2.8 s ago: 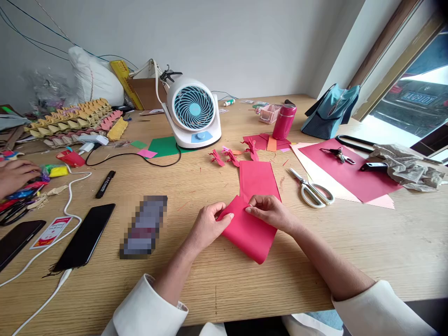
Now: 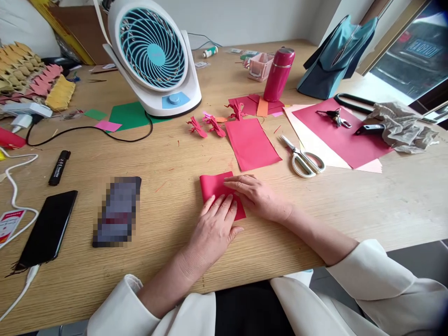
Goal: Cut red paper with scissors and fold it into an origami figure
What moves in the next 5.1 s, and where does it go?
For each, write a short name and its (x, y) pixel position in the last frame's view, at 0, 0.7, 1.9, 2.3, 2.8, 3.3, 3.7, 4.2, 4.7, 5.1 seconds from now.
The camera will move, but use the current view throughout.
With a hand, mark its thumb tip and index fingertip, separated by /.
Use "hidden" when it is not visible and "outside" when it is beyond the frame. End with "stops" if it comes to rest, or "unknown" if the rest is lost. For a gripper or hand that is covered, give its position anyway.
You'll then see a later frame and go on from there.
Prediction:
folded red paper: (221, 191) (219, 193) (221, 194) (221, 195) (222, 196) (223, 197) (222, 201) (229, 200) (230, 203) (235, 209)
left hand: (241, 227)/(237, 204) (253, 247)/(234, 203) (227, 199)/(225, 183) (227, 201)/(220, 181) (225, 198)/(217, 180) (217, 197)/(204, 180) (206, 186)/(201, 184) (224, 190)/(215, 170) (224, 191)/(216, 182) (230, 191)/(225, 193)
right hand: (237, 195)/(223, 187) (236, 204)/(219, 189) (236, 202)/(221, 185) (235, 204)/(221, 185) (235, 204)/(220, 186) (236, 204)/(221, 185) (237, 202)/(221, 184) (242, 190)/(231, 170) (237, 189)/(232, 169) (241, 180)/(243, 184)

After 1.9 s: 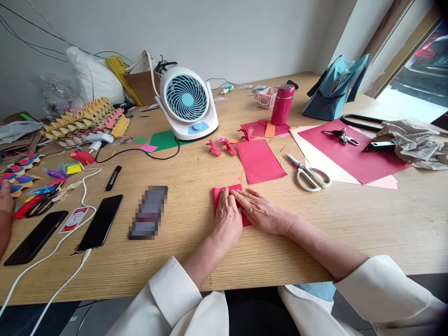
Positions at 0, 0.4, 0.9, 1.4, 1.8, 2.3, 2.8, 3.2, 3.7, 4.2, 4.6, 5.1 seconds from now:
folded red paper: (230, 203) (231, 203) (231, 204) (232, 205) (231, 209) (238, 208) (238, 211) (242, 214) (245, 211) (245, 221) (241, 214) (239, 207)
left hand: (236, 207)/(235, 193) (236, 209)/(230, 191) (234, 207)/(228, 190) (227, 205)/(217, 190) (218, 195)/(214, 193) (233, 199)/(226, 181) (233, 200)/(227, 192) (238, 199)/(234, 201) (235, 195)/(232, 202) (239, 201)/(239, 206) (231, 193)/(229, 200) (225, 187)/(228, 189)
right hand: (243, 210)/(230, 194) (243, 212)/(231, 194) (242, 211)/(229, 194) (243, 212)/(230, 194) (244, 210)/(231, 193) (249, 199)/(239, 181) (245, 198)/(240, 180) (247, 189)/(249, 193) (249, 186)/(252, 190) (242, 201)/(244, 204) (248, 194)/(251, 198) (254, 187)/(266, 193)

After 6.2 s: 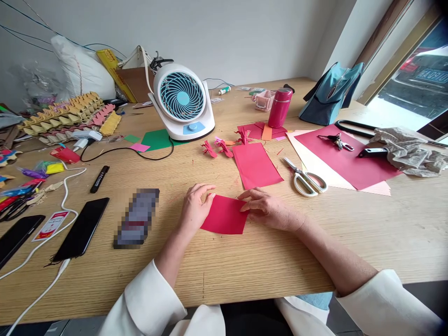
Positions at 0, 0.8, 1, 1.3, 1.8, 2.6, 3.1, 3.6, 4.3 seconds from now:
folded red paper: (225, 215) (224, 205) (226, 205) (224, 207) (225, 205) (227, 205) (227, 204) (227, 205) (220, 196)
left hand: (213, 194)/(217, 190) (227, 213)/(222, 219) (224, 207)/(215, 215) (222, 204)/(215, 213) (219, 205)/(214, 213) (218, 206)/(213, 212) (219, 206)/(214, 212) (220, 205)/(216, 212) (201, 187)/(202, 188)
right hand: (248, 215)/(240, 214) (243, 207)/(244, 210) (241, 203)/(246, 208) (240, 201)/(240, 200) (247, 199)/(243, 200) (248, 204)/(240, 203) (248, 204)/(239, 202) (247, 204)/(241, 202) (250, 201)/(248, 203)

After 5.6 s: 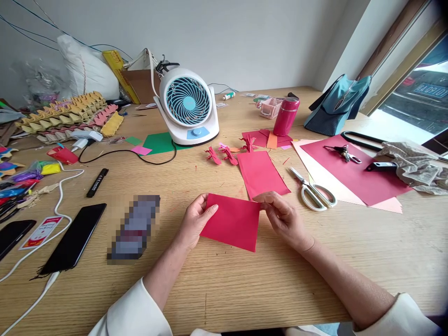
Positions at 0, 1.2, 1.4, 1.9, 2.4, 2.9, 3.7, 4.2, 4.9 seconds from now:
folded red paper: (232, 221) (232, 211) (238, 215) (222, 202) (214, 196) (210, 193) (209, 192) (208, 190) (196, 187)
white-handled scissors: (312, 190) (312, 190) (312, 190) (309, 184) (307, 185) (297, 176) (273, 192) (279, 191) (257, 227)
flat red paper sheet: (262, 174) (262, 174) (262, 174) (262, 174) (262, 174) (262, 174) (267, 192) (279, 194) (283, 193)
left hand: (220, 205)/(217, 199) (233, 214)/(233, 211) (238, 222)/(239, 220) (221, 207)/(218, 211) (215, 202)/(211, 199) (212, 201)/(208, 197) (210, 201)/(206, 197) (210, 201)/(206, 196) (202, 196)/(198, 194)

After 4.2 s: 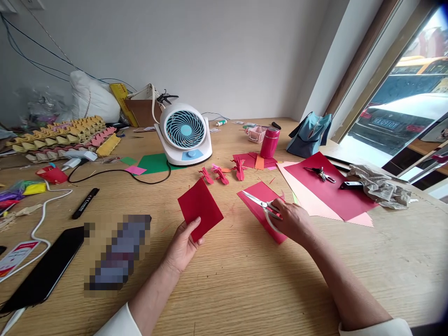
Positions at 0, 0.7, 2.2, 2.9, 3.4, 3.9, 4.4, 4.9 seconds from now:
folded red paper: (200, 209) (189, 206) (196, 208) (198, 205) stops
white-handled scissors: (267, 208) (244, 242) (243, 243) (242, 235) (242, 236) (243, 236) (245, 238) (243, 240)
right hand: (268, 214)/(270, 213) (245, 243)/(238, 263) (243, 239)/(236, 261) (245, 232)/(236, 252) (245, 233)/(236, 252) (246, 232)/(239, 253) (248, 235)/(242, 256) (245, 238)/(241, 259)

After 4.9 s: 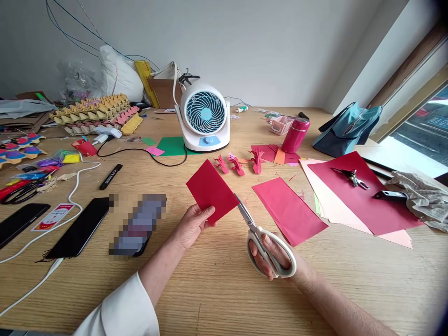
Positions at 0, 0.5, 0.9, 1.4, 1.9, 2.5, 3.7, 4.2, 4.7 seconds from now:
folded red paper: (212, 192) (217, 196) (216, 196) (221, 200) (222, 200) (221, 200) (226, 203) (227, 208) (226, 208)
left hand: (216, 208)/(217, 204) (220, 212)/(223, 206) (220, 212)/(223, 206) (224, 217)/(228, 211) (224, 217)/(227, 212) (224, 217)/(227, 213) (224, 217)/(229, 212) (218, 209)/(220, 207) (219, 210)/(221, 207)

